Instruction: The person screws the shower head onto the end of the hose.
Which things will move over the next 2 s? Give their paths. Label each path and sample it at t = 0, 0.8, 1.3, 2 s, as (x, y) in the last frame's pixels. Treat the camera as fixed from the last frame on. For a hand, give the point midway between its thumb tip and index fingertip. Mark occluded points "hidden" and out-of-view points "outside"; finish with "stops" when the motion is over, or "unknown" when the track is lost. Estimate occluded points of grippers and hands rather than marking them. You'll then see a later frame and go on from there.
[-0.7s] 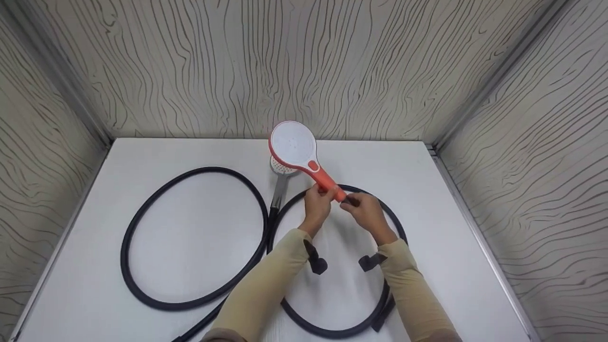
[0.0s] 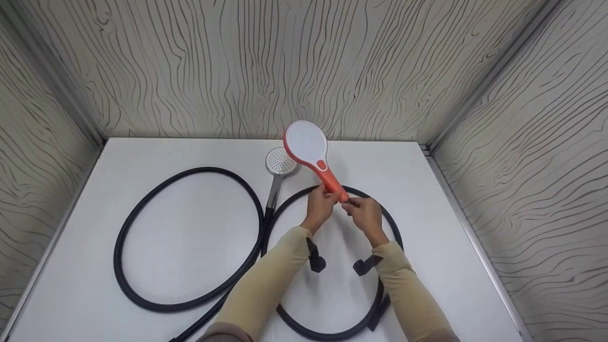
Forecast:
orange and white shower head: (314, 159) (319, 169) stops
left hand: (346, 198) (343, 209) stops

